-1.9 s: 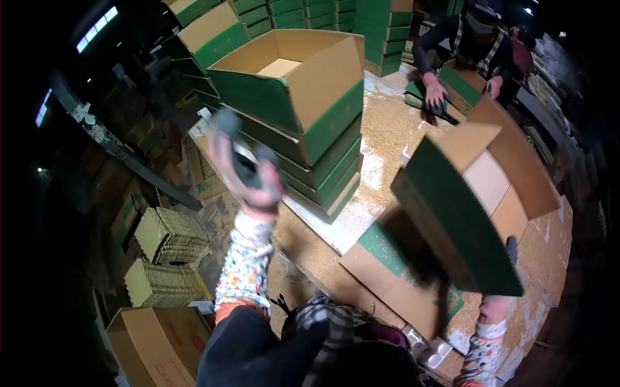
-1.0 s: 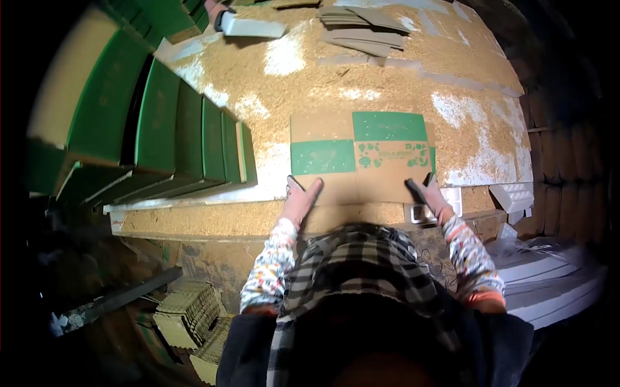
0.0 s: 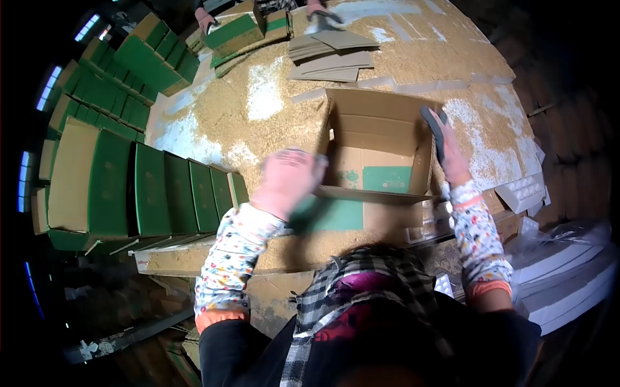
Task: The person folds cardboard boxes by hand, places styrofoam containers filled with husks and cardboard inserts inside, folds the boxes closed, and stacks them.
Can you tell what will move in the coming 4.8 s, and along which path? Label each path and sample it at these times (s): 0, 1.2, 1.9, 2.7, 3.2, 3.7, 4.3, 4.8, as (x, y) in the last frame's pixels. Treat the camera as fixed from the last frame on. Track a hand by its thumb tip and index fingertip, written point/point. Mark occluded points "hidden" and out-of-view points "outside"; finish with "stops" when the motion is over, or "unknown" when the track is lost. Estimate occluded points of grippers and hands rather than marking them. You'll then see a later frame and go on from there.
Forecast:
green and brown cardboard box: (378, 145) (354, 153) (338, 170) (343, 164) (341, 166) (375, 190) (368, 152) (355, 140)
styrofoam tray filled with husks: (429, 63) (429, 63) (420, 65) (407, 56) (407, 62) (385, 127) (365, 155) (365, 155)
flat cardboard insert: hidden hidden (324, 73) (324, 73) (324, 73) (324, 73) (326, 69) (347, 73)
left hand: (329, 165)/(302, 168) (300, 201)/(294, 178) (294, 152)/(285, 134) (293, 149)/(283, 130) (294, 149)/(283, 133) (312, 112)/(316, 109) (319, 73)/(313, 65) (339, 91)/(348, 84)
right hand: (425, 125)/(430, 109) (414, 150)/(409, 133) (409, 80)/(409, 89) (397, 70)/(408, 65) (420, 89)/(428, 73) (434, 130)/(425, 122) (399, 146)/(411, 128) (403, 132)/(421, 92)

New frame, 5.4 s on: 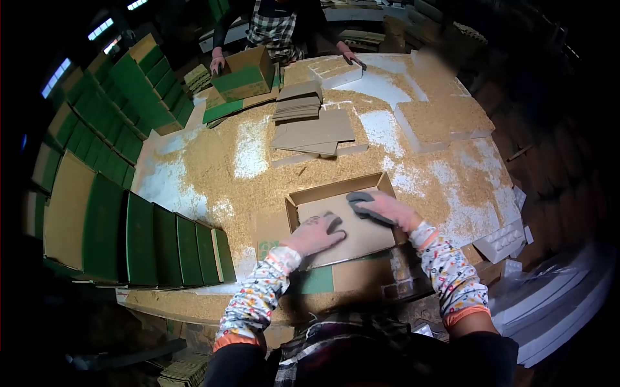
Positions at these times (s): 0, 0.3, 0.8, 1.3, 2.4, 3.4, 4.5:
green and brown cardboard box: (341, 221) (344, 225) (296, 189) (42, 237) (61, 209) stops
green and brown cardboard box: (315, 276) (315, 276) (315, 276) (315, 276) (321, 212) (326, 237) (328, 236)
flat cardboard insert: (347, 228) (345, 225) (292, 174) hidden hidden hidden hidden
left hand: (333, 234)/(324, 210) (313, 223)/(300, 220) (181, 278)/(169, 265) (62, 280)/(63, 267) (250, 230)/(232, 222) (338, 287)/(326, 267) (280, 222)/(270, 207)
right hand: (361, 206)/(356, 195) (379, 211)/(381, 193) (363, 202)/(358, 181) (48, 230)/(50, 198) (416, 209)/(413, 196) (357, 199)/(377, 173) (365, 216)/(367, 208)

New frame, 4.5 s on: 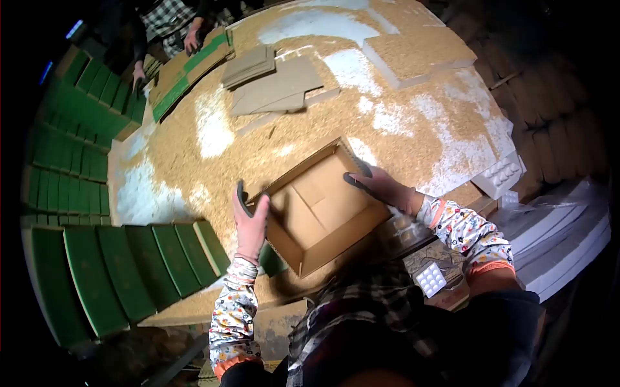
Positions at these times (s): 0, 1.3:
styrofoam tray filled with husks: (418, 55) (399, 126)
left hand: (257, 201)/(243, 187) (253, 187)/(246, 181)
right hand: (353, 173)/(353, 161) (430, 165)/(430, 137)

